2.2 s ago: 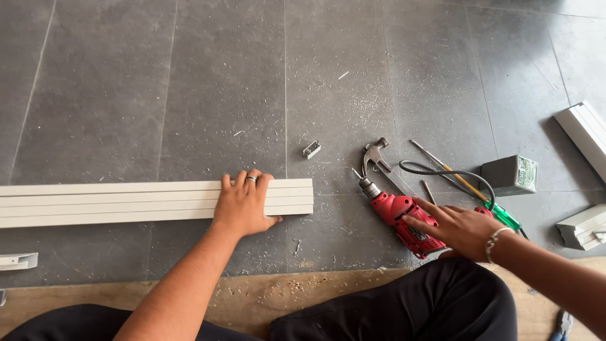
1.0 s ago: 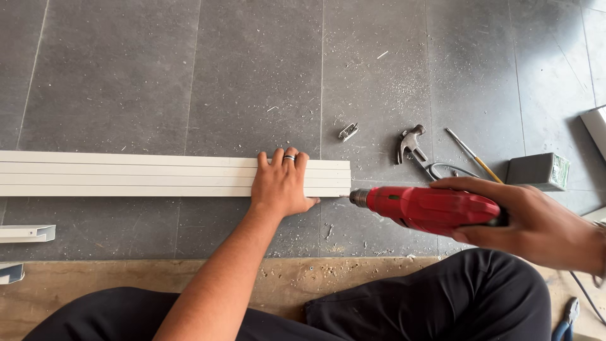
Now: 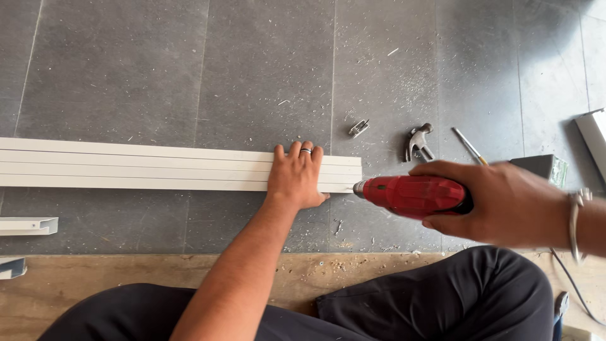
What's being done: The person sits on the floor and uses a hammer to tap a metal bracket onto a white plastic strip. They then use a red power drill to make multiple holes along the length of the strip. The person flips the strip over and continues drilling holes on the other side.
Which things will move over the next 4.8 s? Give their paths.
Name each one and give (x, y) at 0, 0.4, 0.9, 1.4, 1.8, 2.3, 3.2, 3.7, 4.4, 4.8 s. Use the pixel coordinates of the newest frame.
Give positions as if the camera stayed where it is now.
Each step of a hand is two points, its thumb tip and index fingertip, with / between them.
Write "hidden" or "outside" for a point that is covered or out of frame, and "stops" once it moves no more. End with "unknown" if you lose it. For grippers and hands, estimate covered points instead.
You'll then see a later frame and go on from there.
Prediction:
red corded power drill: (415, 196) (398, 189) (399, 188) (390, 181) (394, 178) (434, 175) (418, 178) (410, 167) (402, 165) (399, 166)
left hand: (323, 199)/(313, 151) (315, 193)/(309, 151) (311, 193)/(308, 153) (312, 195)/(307, 154) (316, 197)/(309, 152) (321, 196)/(311, 150) stops
right hand: (427, 227)/(418, 180) (430, 213)/(385, 170) (436, 216)/(385, 178) (428, 197)/(369, 173) (433, 203)/(373, 173) (459, 210)/(419, 154) (447, 204)/(404, 159) (446, 191)/(389, 152) (438, 194)/(387, 156) (441, 191)/(379, 156)

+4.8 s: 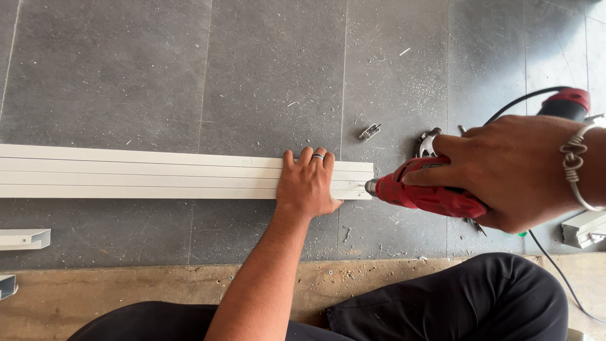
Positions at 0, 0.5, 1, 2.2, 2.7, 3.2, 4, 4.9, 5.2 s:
red corded power drill: (434, 189) (423, 185) (454, 179) (446, 177) (434, 173) (453, 159) (451, 158) (440, 154) (433, 151)
right hand: (482, 220)/(410, 176) (472, 207)/(399, 178) (502, 210)/(432, 159) (487, 207)/(423, 160) (476, 187)/(406, 163) (503, 182)/(439, 140) (484, 187)/(442, 136) (487, 178)/(418, 142) (482, 174)/(412, 143)

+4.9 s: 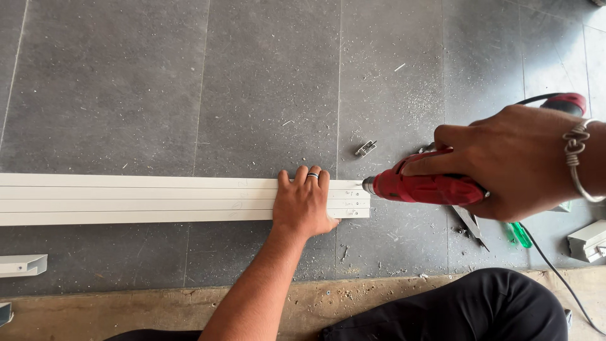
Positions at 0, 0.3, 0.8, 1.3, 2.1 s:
red corded power drill: (430, 181) (422, 179) (417, 186) (494, 181) (470, 234)
right hand: (477, 207)/(408, 169) (472, 204)/(402, 169) (451, 205)/(389, 176) (524, 219)/(475, 157) (499, 271)/(467, 208)

